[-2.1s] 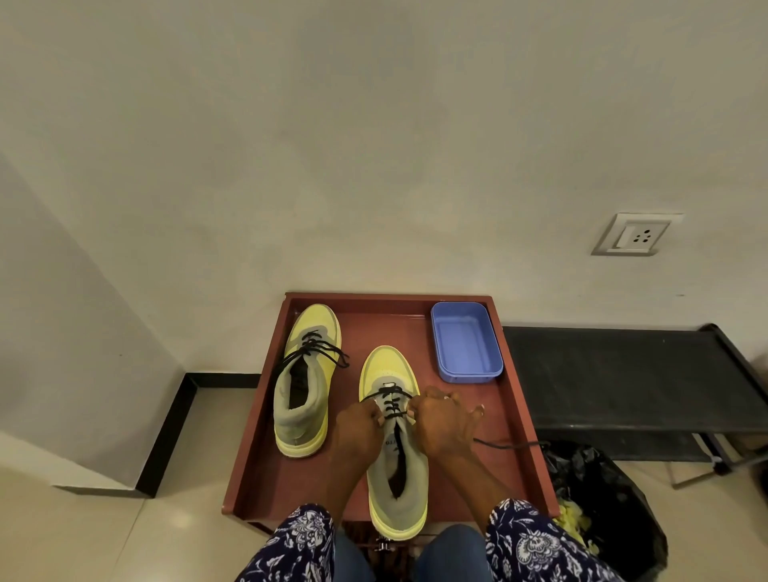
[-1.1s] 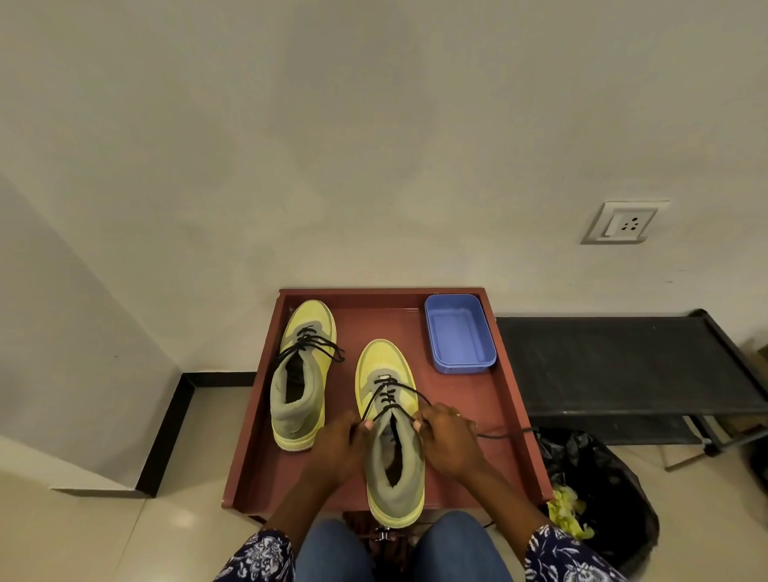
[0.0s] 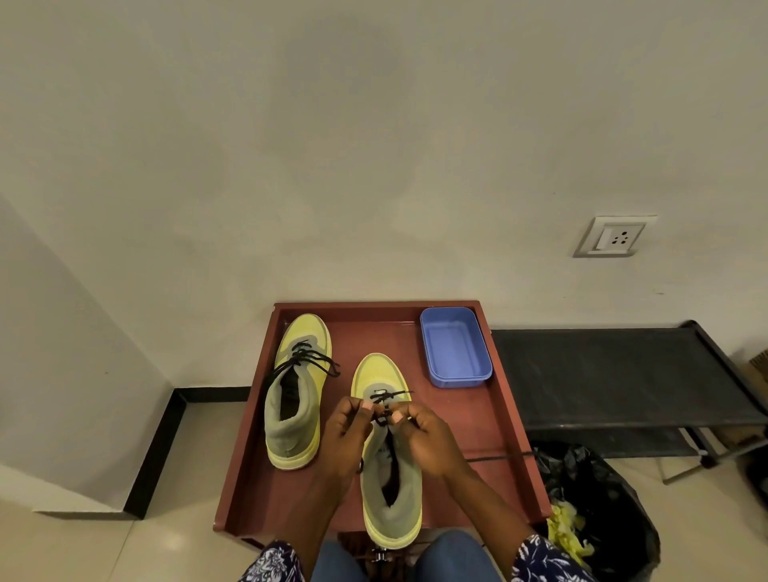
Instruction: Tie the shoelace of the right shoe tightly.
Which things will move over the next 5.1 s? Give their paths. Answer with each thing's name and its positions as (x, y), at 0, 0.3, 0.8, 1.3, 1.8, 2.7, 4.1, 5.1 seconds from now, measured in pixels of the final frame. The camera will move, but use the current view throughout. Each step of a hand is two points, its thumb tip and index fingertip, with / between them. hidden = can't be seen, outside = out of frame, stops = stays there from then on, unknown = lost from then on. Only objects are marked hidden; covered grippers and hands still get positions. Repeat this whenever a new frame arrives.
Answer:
left hand: (368, 403)/(377, 412) (367, 401)/(374, 404) (370, 406)/(367, 402) (377, 414)/(384, 404) (384, 405)/(378, 412) (385, 410)/(390, 402) (381, 413)/(385, 419) (362, 421)/(367, 424)
right hand: (394, 414)/(383, 417) (391, 407)/(378, 402) (395, 406)/(386, 387) (386, 411)/(383, 406) (383, 408)/(378, 404) (391, 415)/(382, 406) (389, 408)/(380, 408) (408, 417)/(401, 422)

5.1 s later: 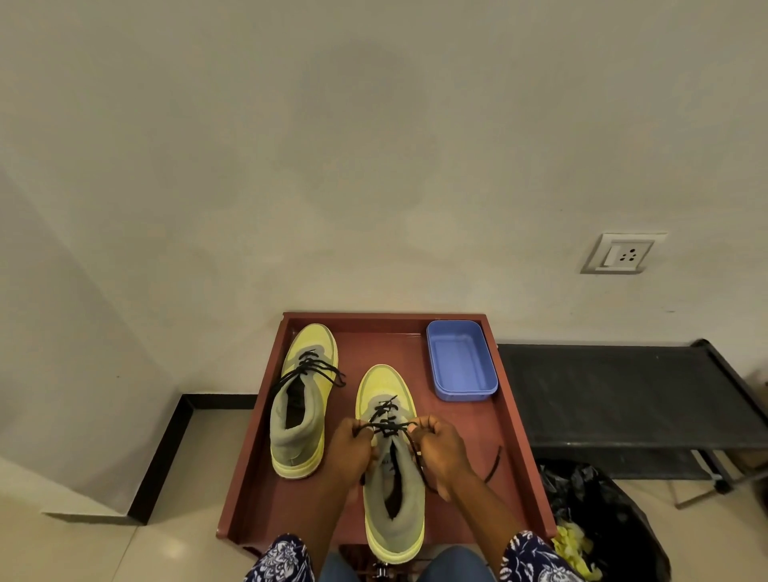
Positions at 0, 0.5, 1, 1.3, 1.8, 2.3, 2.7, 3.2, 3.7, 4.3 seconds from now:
left hand: (366, 432)/(371, 435) (373, 428)/(372, 429) (358, 426)/(373, 430) (370, 433)/(376, 426) (370, 427)/(372, 417) (363, 428)/(364, 420) (366, 430)/(368, 422) (359, 432)/(361, 433) (369, 421)/(371, 419) (361, 421)/(362, 419)
right hand: (413, 430)/(405, 434) (407, 429)/(405, 432) (412, 420)/(414, 429) (403, 423)/(400, 415) (404, 434)/(402, 435) (429, 408)/(423, 415) (409, 413)/(419, 432) (436, 401)/(432, 413) (424, 402)/(427, 424) (435, 399)/(448, 423)

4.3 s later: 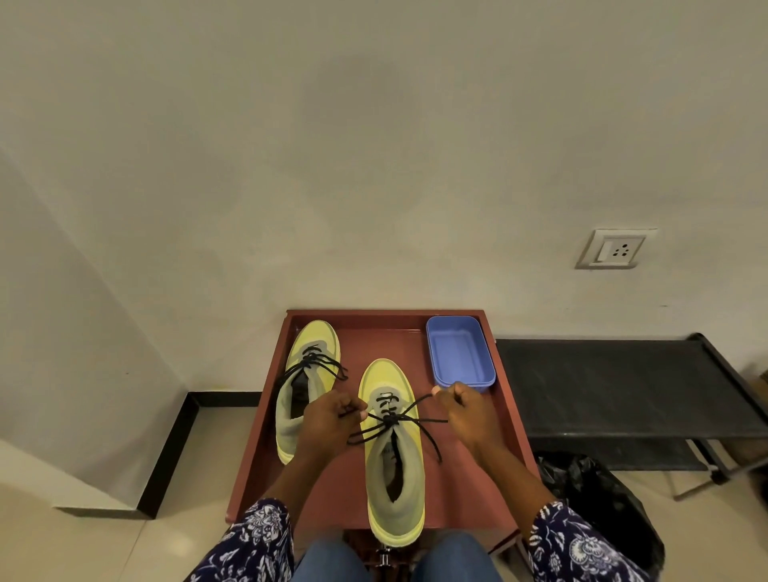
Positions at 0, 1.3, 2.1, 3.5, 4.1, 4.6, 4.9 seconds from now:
left hand: (363, 410)/(364, 408) (357, 405)/(344, 414) (346, 409)/(343, 419) (376, 420)/(376, 420) (372, 421)/(372, 427) (369, 424)/(372, 430) (368, 427)/(372, 433)
right hand: (433, 388)/(446, 411) (439, 414)/(444, 428) (452, 413)/(454, 422) (415, 419)/(408, 420) (428, 423)/(420, 422) (428, 420)/(423, 419) (426, 431)/(420, 431)

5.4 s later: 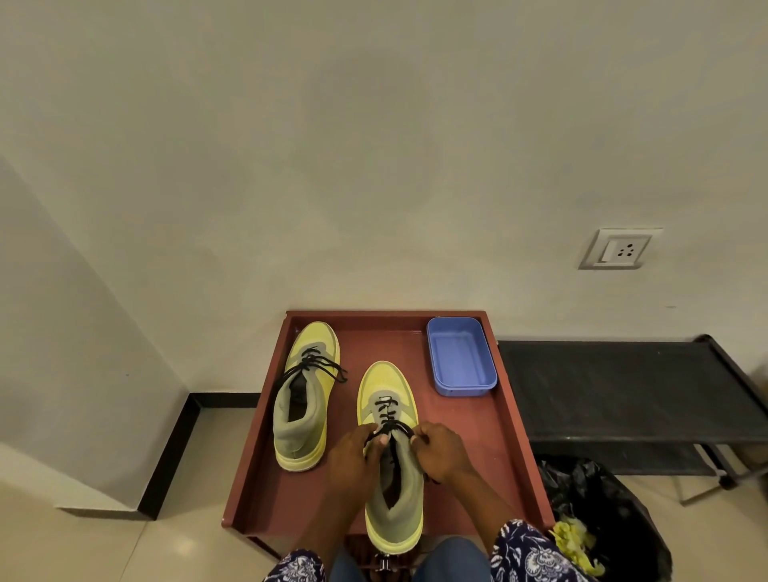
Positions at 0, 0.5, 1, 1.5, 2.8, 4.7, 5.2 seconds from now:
black shoelace: (390, 425) (390, 427) (387, 429) (387, 429) (390, 407) stops
left hand: (385, 434)/(382, 430) (368, 451)/(375, 442) (358, 469)/(370, 480) (329, 477)/(341, 483) (338, 476)/(335, 488) unknown
right hand: (414, 438)/(407, 447) (423, 439)/(415, 442) (437, 480)/(428, 477) (421, 467)/(416, 486) (406, 482)/(412, 475) (403, 458)/(409, 450) (406, 455)/(411, 444)

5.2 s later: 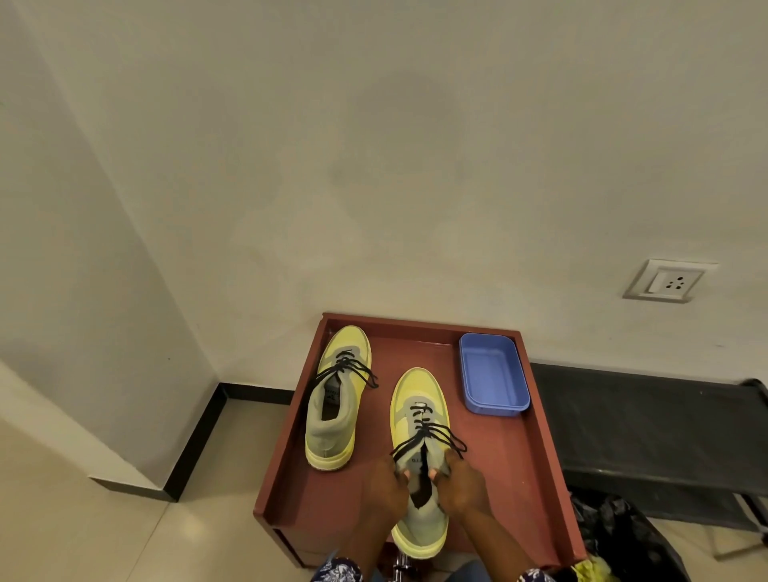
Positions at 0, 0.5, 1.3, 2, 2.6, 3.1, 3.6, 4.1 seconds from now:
yellow and grey sneaker: (420, 461) (422, 455) (426, 440) stops
yellow and grey sneaker: (337, 397) (337, 397) (337, 397) (337, 396) (340, 406) (363, 426) stops
right hand: (435, 467)/(439, 457) (437, 460)/(443, 452) (439, 445)/(444, 436) (341, 410)/(356, 396) (345, 429)/(355, 408) (366, 455)/(378, 433) (379, 435)/(377, 426) (381, 412)/(369, 378)

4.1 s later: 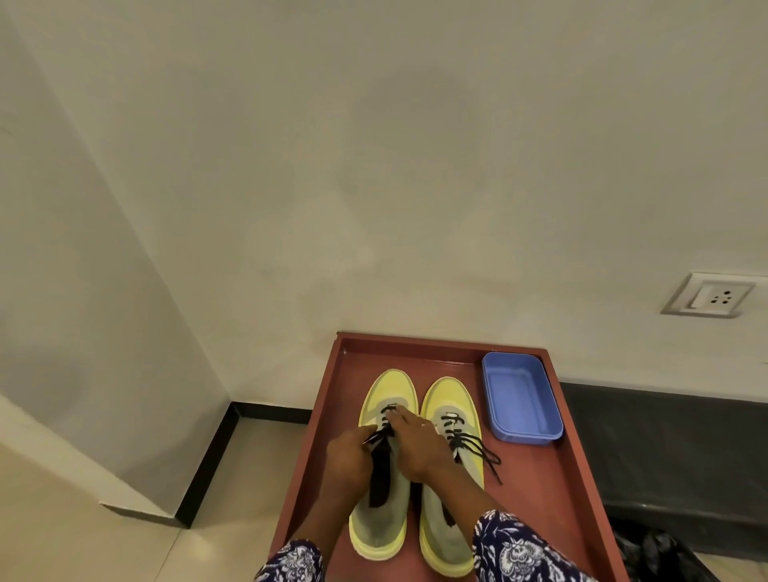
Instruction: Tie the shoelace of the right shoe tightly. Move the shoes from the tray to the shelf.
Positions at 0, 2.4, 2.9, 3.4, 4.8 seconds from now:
yellow and grey sneaker: (454, 463) (451, 473) (452, 474) (455, 467) (716, 471)
yellow and grey sneaker: (383, 463) hidden hidden (393, 473) (641, 458)
right hand: (403, 444)/(388, 405) (456, 499)/(474, 483) (445, 518)/(453, 520) (457, 508)/(461, 508) outside

